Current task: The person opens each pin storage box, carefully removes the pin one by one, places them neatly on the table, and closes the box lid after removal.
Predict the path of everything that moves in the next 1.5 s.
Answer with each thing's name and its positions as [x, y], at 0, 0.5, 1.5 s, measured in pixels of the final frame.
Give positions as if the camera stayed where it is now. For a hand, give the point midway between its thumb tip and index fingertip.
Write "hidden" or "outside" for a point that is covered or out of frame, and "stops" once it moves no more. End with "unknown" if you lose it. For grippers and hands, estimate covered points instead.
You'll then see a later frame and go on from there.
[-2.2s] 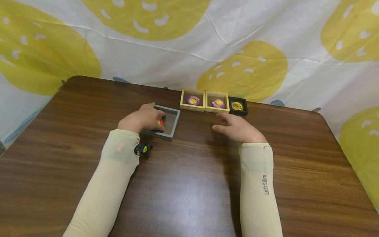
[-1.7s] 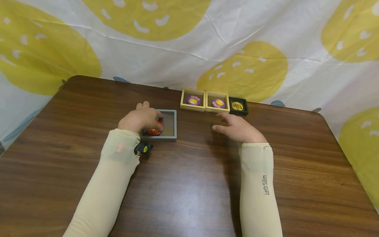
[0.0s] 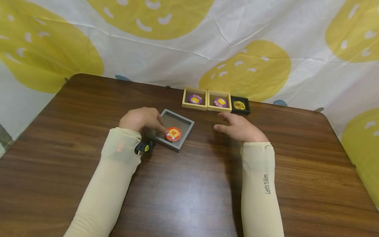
round red and yellow pin: [173, 134] [181, 132] [183, 130]

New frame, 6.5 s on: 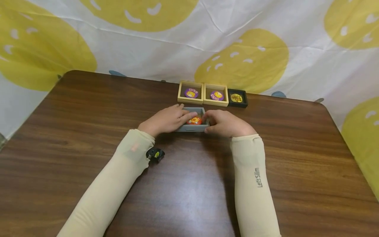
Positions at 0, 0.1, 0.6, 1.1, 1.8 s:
round red and yellow pin: [194, 120] [194, 121] [194, 122] [192, 127] [190, 129]
left hand: [192, 115] [192, 114] [192, 119] [191, 123] [187, 110]

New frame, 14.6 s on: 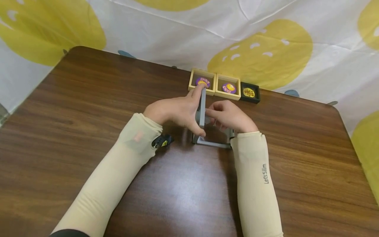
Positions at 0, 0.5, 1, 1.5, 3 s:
right hand: [204, 115] [206, 121] [202, 119] [204, 125] [201, 125]

